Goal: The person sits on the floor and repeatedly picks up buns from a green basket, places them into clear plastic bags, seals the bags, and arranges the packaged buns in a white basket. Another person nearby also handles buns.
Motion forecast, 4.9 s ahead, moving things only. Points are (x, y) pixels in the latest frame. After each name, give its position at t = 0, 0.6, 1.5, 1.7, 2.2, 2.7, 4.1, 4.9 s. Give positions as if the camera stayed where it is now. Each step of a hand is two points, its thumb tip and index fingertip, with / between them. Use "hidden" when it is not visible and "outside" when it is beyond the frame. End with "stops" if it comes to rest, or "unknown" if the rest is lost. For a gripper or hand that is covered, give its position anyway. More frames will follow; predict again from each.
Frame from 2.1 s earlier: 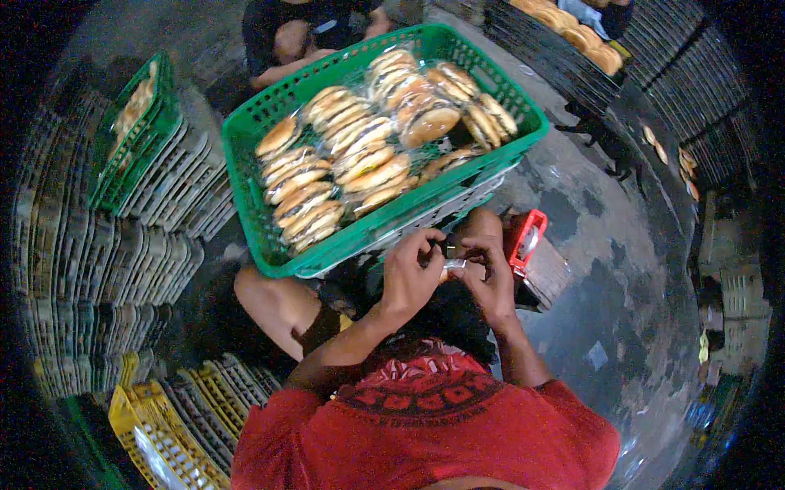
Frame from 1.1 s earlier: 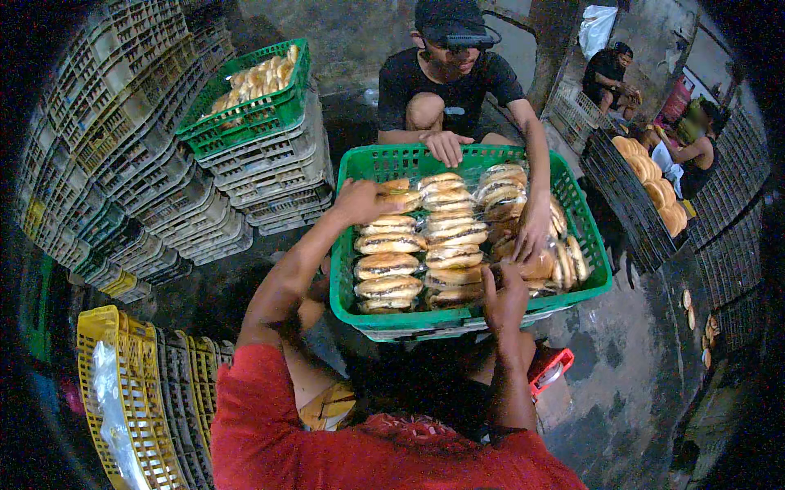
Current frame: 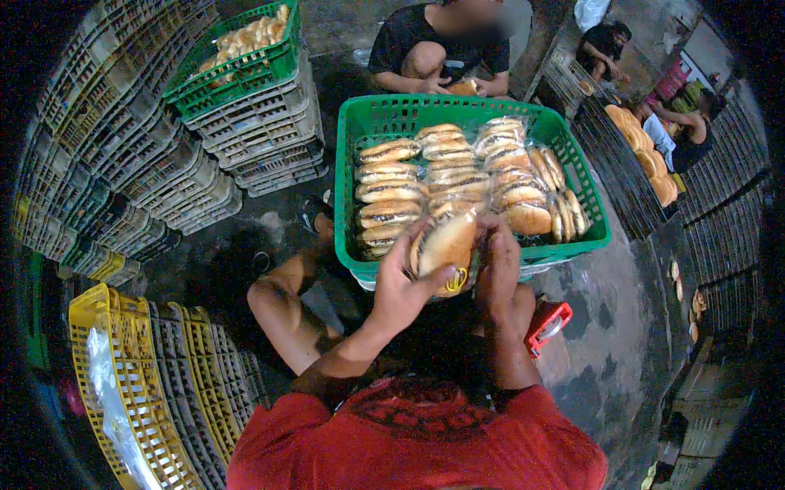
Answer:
bagged filled bun: (444, 249) (438, 296) (466, 319) (476, 302) (497, 314) (501, 321) (506, 324) (505, 265)
bagged filled bun: (461, 241) (461, 241) (461, 241) (461, 241) (461, 241) (461, 241) (461, 241) (480, 231)
left hand: (459, 273)/(430, 220) (445, 303)/(442, 236) (474, 270)/(469, 248) (483, 277)/(480, 267) (503, 293)/(504, 283) (506, 309)/(511, 295) (486, 308)/(526, 294) (477, 219)/(470, 218)
right hand: (480, 231)/(474, 221) (457, 258)/(454, 267) (483, 284)/(491, 280) (497, 281)/(500, 274) (552, 318)/(552, 320) (531, 352)/(523, 357) (528, 296)/(520, 294) (490, 299)/(482, 302)

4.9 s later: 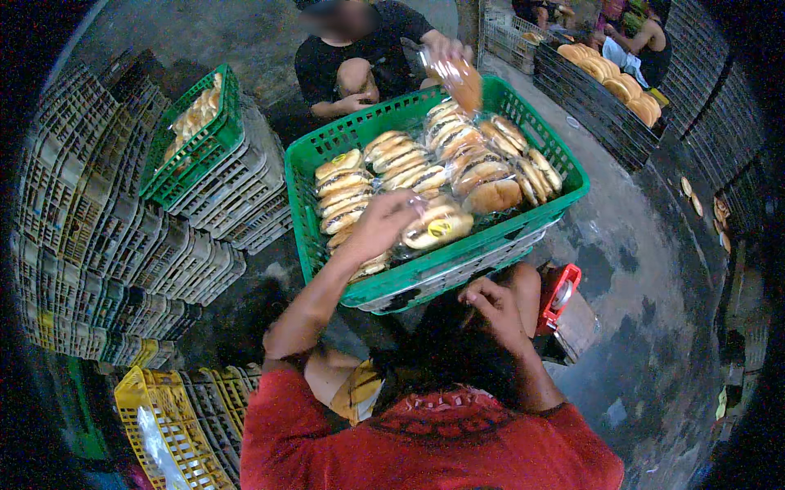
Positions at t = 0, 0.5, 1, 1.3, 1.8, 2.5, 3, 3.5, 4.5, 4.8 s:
bagged filled bun: (476, 252) (463, 216) stops
bagged filled bun: (438, 227) (445, 286) (450, 301) (458, 300) (450, 299) (465, 324) (452, 305) (463, 315) stops
left hand: (423, 219)/(420, 219) (463, 315)/(443, 263) (458, 300)/(444, 263) (442, 297)/(440, 257) (431, 295)/(437, 263) (452, 277)/(459, 275) (451, 279)/(443, 266) (457, 289)/(455, 279) (458, 299)/(461, 293) (459, 298)/(455, 283)
right hand: (469, 290)/(464, 295) (477, 275)/(472, 272) (472, 267)/(470, 267) (479, 269)/(474, 276) (470, 273)/(460, 283) (467, 293)/(468, 292) (464, 290)/(466, 282) (485, 299)/(496, 296) (470, 308)/(475, 296) (465, 316)/(476, 299)

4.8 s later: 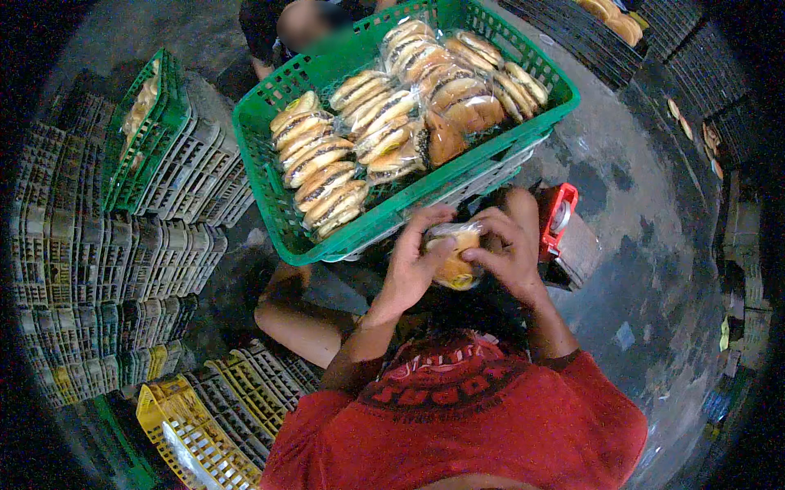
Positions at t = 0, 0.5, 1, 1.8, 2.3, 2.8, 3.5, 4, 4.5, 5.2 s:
bagged filled bun: (444, 140) (444, 140) (475, 134) stops
bagged filled bun: (453, 256) (530, 197) (542, 196) (395, 186) (401, 181) stops
bagged filled bun: hidden hidden hidden (338, 112) (407, 221) (400, 244) (435, 273) (436, 238) (492, 242) (498, 244)
left hand: (449, 236)/(442, 219) (433, 153)/(408, 136) (508, 125)/(503, 107) (320, 106)/(317, 110) (428, 232)/(395, 179) (409, 240)/(399, 193) (421, 206)/(425, 206) (436, 211)/(424, 192) (486, 225)/(483, 215) (484, 232)/(487, 214)
right hand: (459, 255)/(468, 234) (527, 217)/(543, 184) (548, 217)/(573, 187) (408, 168)/(411, 159) (455, 176)/(452, 175) (433, 195)/(434, 210) (440, 219)/(449, 222) (460, 223)/(460, 210) (514, 220)/(522, 227) (548, 255)/(547, 260)

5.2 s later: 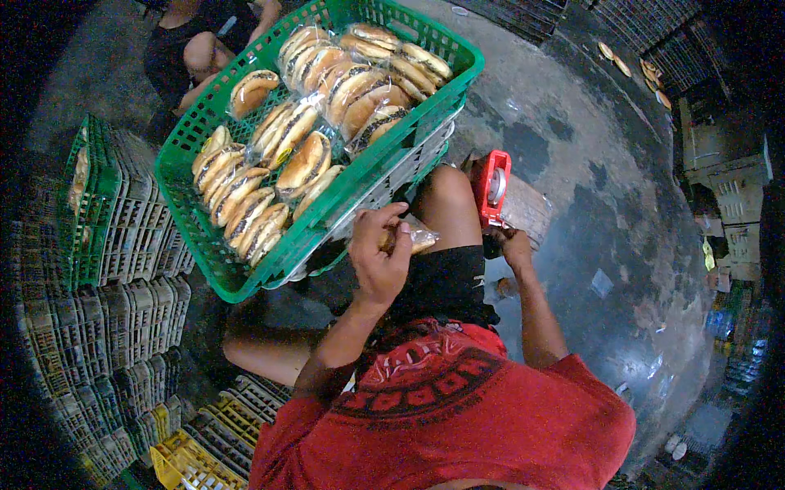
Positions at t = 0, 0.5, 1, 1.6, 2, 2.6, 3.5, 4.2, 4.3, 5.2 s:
bagged filled bun: (411, 239) (409, 242) (336, 168) (315, 148) (297, 186) (305, 175) stops
bagged filled bun: (304, 164) (304, 164) (304, 164) (302, 178) (205, 150) (347, 246) (344, 260) (364, 269) (368, 262) (395, 238)
left hand: (402, 227)/(400, 209) (398, 232)/(396, 217) (314, 179)/(306, 159) (318, 149)/(311, 134) (206, 152)/(205, 130) (365, 253)/(318, 184) (333, 258)/(331, 215) (342, 213)/(346, 209) (357, 215)/(356, 206) (384, 215)/(374, 210)
right hand: (494, 226)/(494, 232) (423, 240)/(424, 220) (368, 201)/(376, 141) (334, 152)/(317, 125) (297, 178)/(279, 162) (357, 203)/(349, 195) (367, 205)/(351, 220) (369, 220)/(374, 219) (375, 215)/(378, 208) (419, 203)/(424, 206)

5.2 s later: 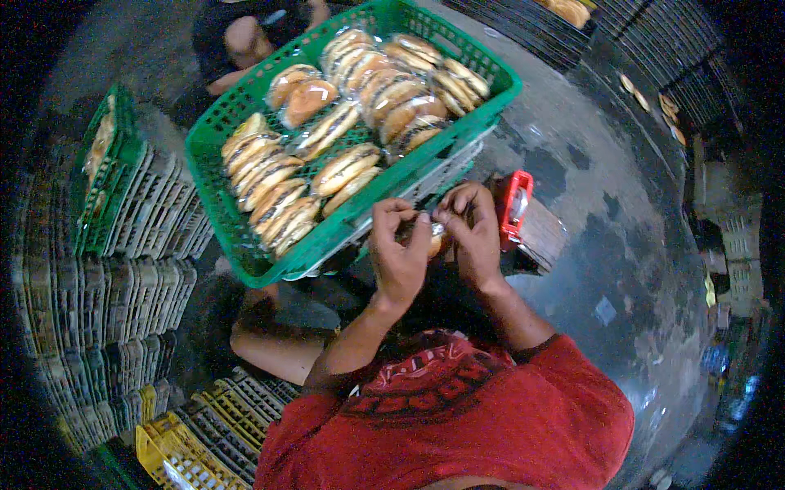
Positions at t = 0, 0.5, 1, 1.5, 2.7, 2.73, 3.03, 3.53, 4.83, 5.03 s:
bagged filled bun: (432, 239) (448, 242) (447, 246) (443, 249) (330, 148) stops
bagged filled bun: (328, 129) (328, 129) (328, 129) (328, 129) (363, 185) (366, 195) (398, 239) (368, 258) (429, 235) (449, 234)
left hand: (420, 217)/(411, 211) (441, 218)/(435, 205) (433, 228)/(426, 211) (434, 225)/(415, 198) (381, 208)/(346, 173) (387, 214)/(349, 177) (380, 254)/(345, 192) (343, 233)/(354, 220) (420, 207)/(417, 203) (439, 209)/(437, 207)
right hand: (454, 210)/(458, 213) (514, 236)/(511, 239) (471, 253)/(466, 247) (447, 251)/(448, 228) (392, 151)/(382, 142) (391, 164)/(385, 149) (386, 180)/(385, 187) (365, 232)/(370, 221) (437, 203)/(440, 203) (462, 205)/(469, 211)

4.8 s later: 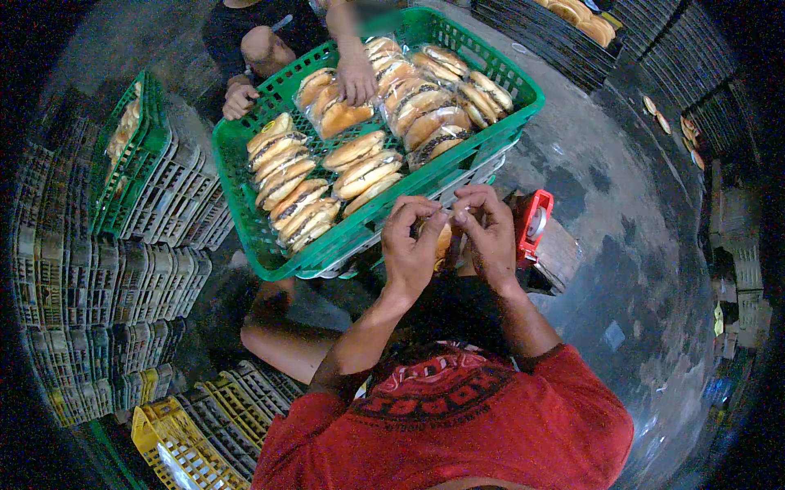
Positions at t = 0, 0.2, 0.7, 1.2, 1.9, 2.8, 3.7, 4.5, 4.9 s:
bagged filled bun: (446, 245) (467, 245) (471, 247) (475, 248) (334, 129) hidden hidden hidden hidden
bagged filled bun: hidden hidden hidden hidden hidden (328, 244) (349, 254) (375, 273) (389, 283)
left hand: (439, 217)/(437, 213) (458, 219)/(456, 218) (468, 228)/(465, 208) (471, 234)/(473, 218) (409, 255)/(394, 226) (315, 250)/(309, 246) (344, 280)/(323, 261) (362, 254)/(358, 244) (344, 231)/(352, 224)
right hand: (456, 214)/(460, 214) (481, 218)/(487, 224) (530, 254)/(529, 260) (489, 243)/(494, 231) (462, 232)/(464, 231) (416, 295)/(417, 290) (365, 234)/(358, 233) (375, 247)/(376, 241) (371, 251)/(370, 248)

